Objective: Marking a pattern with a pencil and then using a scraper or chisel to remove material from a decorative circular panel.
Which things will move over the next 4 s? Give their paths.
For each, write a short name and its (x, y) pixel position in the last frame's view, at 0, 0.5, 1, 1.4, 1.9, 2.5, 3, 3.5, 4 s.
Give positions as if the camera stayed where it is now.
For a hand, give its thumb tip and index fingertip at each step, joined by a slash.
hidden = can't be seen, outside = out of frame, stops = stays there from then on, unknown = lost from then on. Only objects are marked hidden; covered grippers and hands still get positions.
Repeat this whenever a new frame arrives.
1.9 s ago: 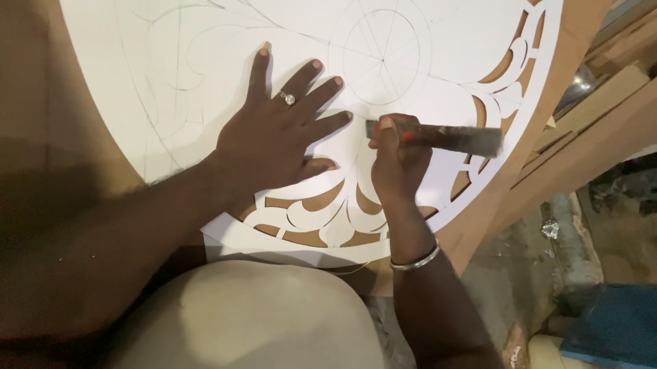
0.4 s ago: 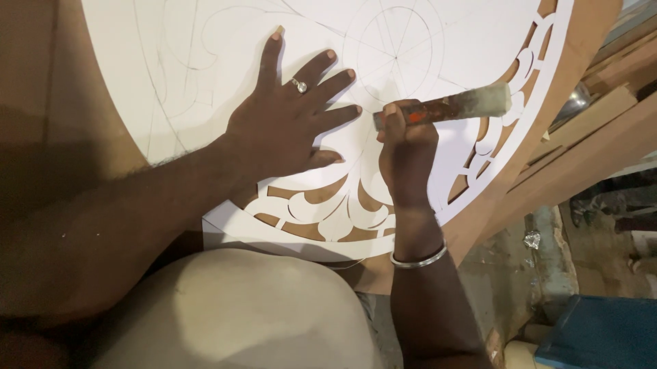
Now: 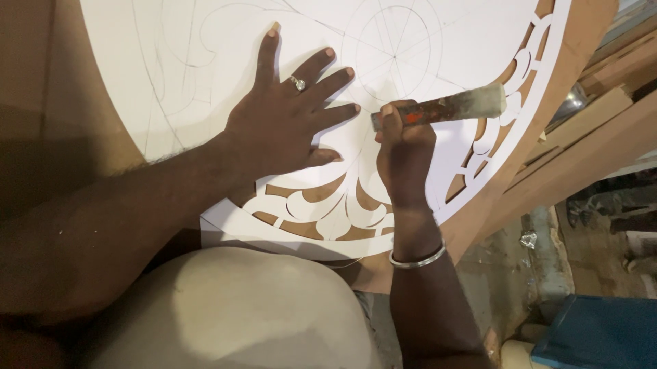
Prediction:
flat steel cutting blade with red marks: (439, 110) (435, 118) (428, 132) (424, 141) (440, 146) (444, 128) (443, 128) (443, 111) (438, 119)
right hand: (389, 108)/(379, 116) (387, 117)/(378, 126) (381, 131)/(374, 137) (378, 141)/(372, 147) (392, 138)/(381, 142) (397, 117)/(385, 125) (397, 116)/(386, 121) (393, 111)/(383, 122) (389, 119)/(379, 131)

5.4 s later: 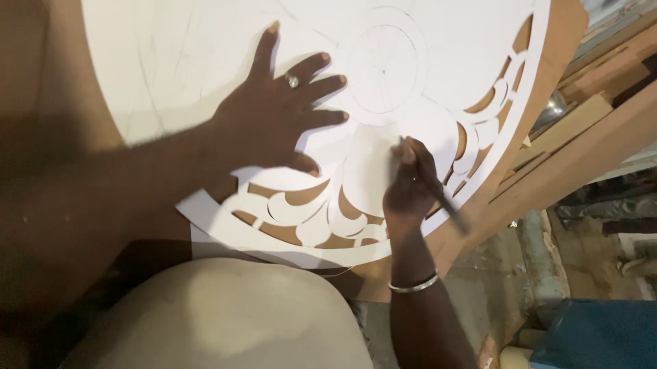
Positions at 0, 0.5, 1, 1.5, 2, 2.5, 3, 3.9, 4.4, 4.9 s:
flat steel cutting blade with red marks: (433, 188) (341, 192) (440, 106) (431, 104) (427, 83) (434, 99) (432, 106) (437, 124) (442, 132) (445, 131)
white circular paper stencil with cutouts: (383, 72) (407, 121) (416, 84) stops
left hand: (313, 175)/(343, 113) (333, 73)/(348, 14) (333, 100)/(332, 10) (332, 98)/(331, 7) (334, 98)/(329, 11) (332, 101)/(343, 28) (341, 115)/(348, 85) (333, 114)/(335, 111) (324, 262)/(347, 226) unknown
right hand: (407, 156)/(403, 144) (330, 199)/(326, 178) (391, 100)/(378, 107) (385, 98)/(371, 108) (379, 94)/(370, 102) (382, 101)/(375, 106) (385, 102)/(376, 104) (395, 108)/(375, 120) (402, 112)/(395, 106) (405, 110)/(399, 103)

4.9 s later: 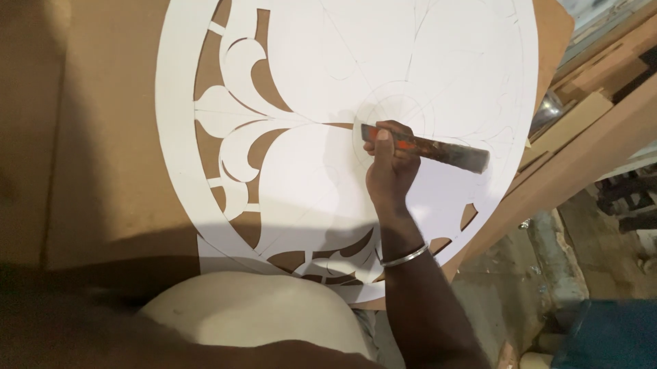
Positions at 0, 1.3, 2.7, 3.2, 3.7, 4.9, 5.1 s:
flat steel cutting blade with red marks: (425, 148) (475, 296) hidden hidden (496, 71) (430, 249) (395, 251)
white circular paper stencil with cutouts: (400, 117) (400, 117) (380, 111) (346, 52) (310, 48) (352, 53) (374, 50)
right hand: (384, 132)/(379, 125) (454, 279)/(446, 272) unknown

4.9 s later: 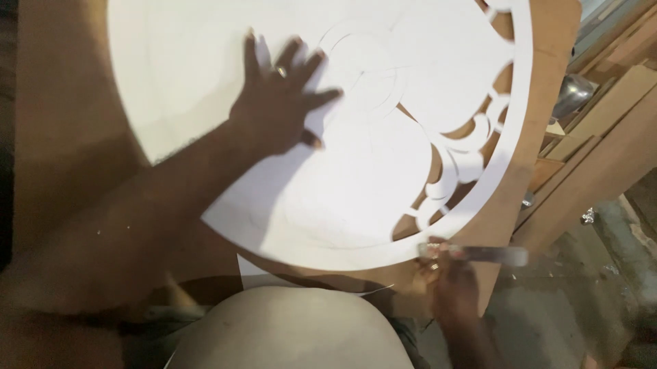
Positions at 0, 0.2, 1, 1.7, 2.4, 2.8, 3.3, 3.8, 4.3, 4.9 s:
flat steel cutting blade with red marks: (474, 253) (437, 258) (447, 150) (405, 123) (398, 127) (391, 130) (388, 128) (387, 121) (390, 117) (392, 111)
white circular paper stencil with cutouts: (362, 72) (382, 66) (348, 96) stops
left hand: (321, 148)/(337, 90) (330, 121)/(336, 75) (348, 149)/(349, 88) (345, 148)/(347, 91) (345, 146)/(348, 89) (347, 146)/(350, 88) (348, 148)/(350, 90) stops
right hand: (430, 253)/(432, 245) (414, 257)/(399, 253) (393, 158)/(392, 154) (367, 144)/(364, 141) (364, 149)/(362, 144) (362, 149)/(361, 143) (364, 147)/(362, 143) (366, 142)/(363, 140) (367, 143)/(367, 140) (371, 139)/(371, 137)

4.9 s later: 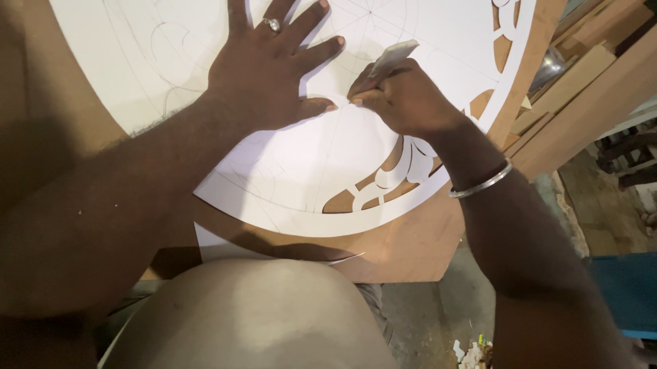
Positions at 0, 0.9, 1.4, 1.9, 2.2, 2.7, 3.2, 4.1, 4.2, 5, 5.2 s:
flat steel cutting blade with red marks: (382, 68) (392, 65) (398, 67) (407, 73) (410, 78) (412, 89) (412, 99) (434, 146) (442, 133) (442, 96) (446, 90)
white circular paper stencil with cutouts: (370, 12) (370, 12) (370, 12) (370, 12) (370, 12) (370, 12) (370, 12) (370, 12) (370, 12) outside outside
left hand: (328, 105)/(336, 39) (327, 105)/(333, 41) (326, 106)/(332, 40) (325, 106)/(331, 40) (325, 108)/(330, 42) (324, 112)/(330, 46) (321, 113)/(327, 46) (330, 109)/(336, 41) (334, 99)/(334, 27) (338, 83)/(328, 9) (335, 85)/(325, 11)
right hand: (356, 98)/(355, 97) (360, 99)/(361, 96) (365, 100)/(364, 99) (367, 104)/(369, 105) (368, 106)/(368, 108) (369, 113)/(368, 115) (368, 119)/(368, 126) (392, 122)/(391, 120) (404, 105)/(399, 104) (395, 91)/(389, 89) (398, 86)/(395, 81)

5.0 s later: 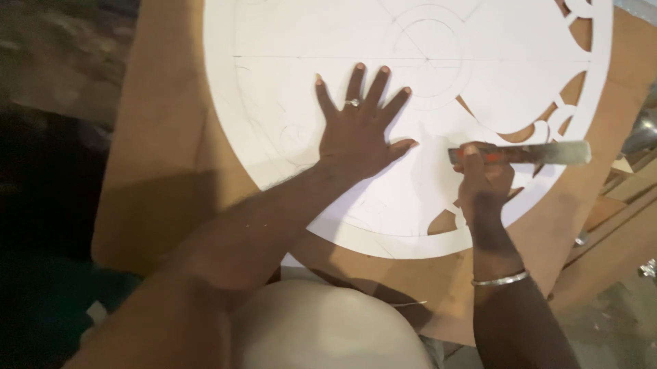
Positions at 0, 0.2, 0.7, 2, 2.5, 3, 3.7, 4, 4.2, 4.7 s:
flat steel cutting blade with red marks: (519, 155) (525, 148) (517, 139) (511, 126) (511, 132) (512, 140) (506, 151) (502, 157) (502, 162) (495, 171)
right hand: (470, 150)/(463, 149) (472, 145)/(470, 141) (465, 143)/(461, 143) (461, 141)/(458, 152) (464, 150)/(458, 152) (461, 151)/(457, 156) (460, 162)/(448, 168) (457, 165)/(445, 168) (456, 168)/(442, 175) (450, 173)/(439, 179)

